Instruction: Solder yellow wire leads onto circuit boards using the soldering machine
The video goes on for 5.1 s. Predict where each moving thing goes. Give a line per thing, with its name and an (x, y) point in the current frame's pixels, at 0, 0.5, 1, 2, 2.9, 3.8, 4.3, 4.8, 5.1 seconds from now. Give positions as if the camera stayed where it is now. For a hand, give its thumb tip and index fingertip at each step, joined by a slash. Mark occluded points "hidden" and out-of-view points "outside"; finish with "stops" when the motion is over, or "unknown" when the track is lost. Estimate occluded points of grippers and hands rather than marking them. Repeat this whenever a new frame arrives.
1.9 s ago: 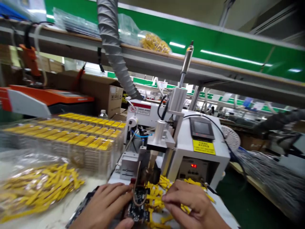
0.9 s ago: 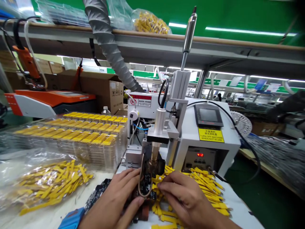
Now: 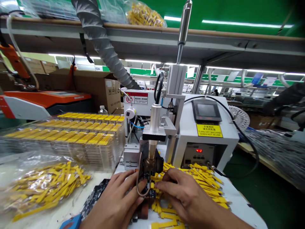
left hand: (137, 196)/(150, 181) (138, 196)/(152, 181) (136, 199)/(153, 183) (139, 196)/(153, 182) (138, 198)/(152, 189) (141, 196)/(155, 188) (140, 197)/(152, 189) (139, 198)/(151, 188) (139, 198)/(146, 179)

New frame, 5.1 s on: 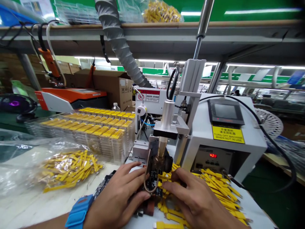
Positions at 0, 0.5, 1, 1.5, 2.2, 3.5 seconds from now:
left hand: (146, 193)/(154, 175) (146, 194)/(153, 178) (147, 194)/(153, 176) (147, 193)/(152, 176) (147, 194)/(148, 173) (147, 196)/(149, 172)

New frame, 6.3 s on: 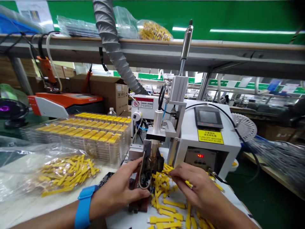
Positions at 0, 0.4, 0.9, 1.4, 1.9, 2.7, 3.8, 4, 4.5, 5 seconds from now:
yellow wire lead: (186, 181) (160, 179) (157, 183) stops
left hand: (146, 191)/(148, 158) (142, 190)/(145, 164) (141, 194)/(150, 175) (142, 193)/(155, 178) (139, 200)/(152, 181) (141, 192)/(152, 185) (141, 193)/(149, 176) (142, 194)/(149, 176) (141, 194)/(147, 173) (140, 194)/(144, 171)
right hand: (176, 178)/(169, 180) (165, 182)/(156, 183) (167, 188)/(154, 185) (170, 189)/(154, 184) (169, 189)/(153, 184) (169, 188)/(154, 184) (168, 186)/(155, 183) stops

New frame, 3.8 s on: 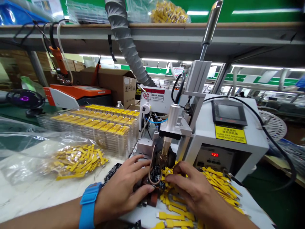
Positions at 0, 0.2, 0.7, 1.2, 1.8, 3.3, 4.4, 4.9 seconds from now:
black circuit board: (156, 179) (156, 180) (155, 181) (155, 180) (155, 179) (153, 186) (154, 186) (156, 188)
yellow wire lead: (166, 178) (166, 179) (166, 179) (166, 179) (172, 181) (169, 188) stops
left hand: (150, 187)/(158, 171) (151, 187)/(159, 170) (150, 188)/(156, 167) (149, 187)/(153, 165) (150, 186)/(156, 167) (149, 195)/(156, 173) (148, 196)/(156, 173) (151, 196)/(161, 176)
right hand: (179, 183)/(165, 179) (178, 182)/(165, 179) (177, 183)/(166, 180) (177, 182)/(165, 180) (185, 185)/(177, 181) (173, 182)/(164, 181) (175, 183)/(164, 181) (176, 182)/(165, 180)

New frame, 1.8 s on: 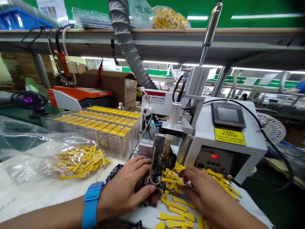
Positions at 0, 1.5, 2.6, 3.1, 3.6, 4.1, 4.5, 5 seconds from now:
black circuit board: (156, 180) (154, 186) stops
yellow wire lead: (173, 181) (170, 189) stops
left hand: (151, 187)/(157, 168) (150, 195)/(157, 174) (149, 197)/(157, 173) (152, 196)/(162, 177) (152, 196)/(156, 173) (151, 196)/(157, 173) (151, 197)/(156, 173) (151, 198)/(154, 171)
right hand: (185, 186)/(177, 182) (173, 182)/(165, 182) stops

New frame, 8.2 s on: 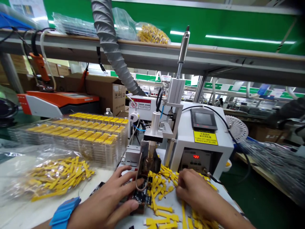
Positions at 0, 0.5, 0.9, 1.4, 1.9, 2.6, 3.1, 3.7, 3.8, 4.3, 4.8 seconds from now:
yellow wire lead: (177, 184) (168, 181) (155, 179) (153, 184) stops
left hand: (133, 204)/(145, 181) (136, 206)/(142, 185) (136, 203)/(143, 185) (137, 204)/(143, 183) (136, 203)/(145, 181) (139, 205)/(148, 183) stops
right hand: (184, 187)/(182, 189) (169, 180)/(168, 186) (161, 183)/(155, 184) (161, 187)/(152, 188) (165, 188)/(152, 185) (164, 189)/(151, 186) (163, 188)/(151, 185) (164, 188)/(151, 185) (164, 188)/(151, 185) stops

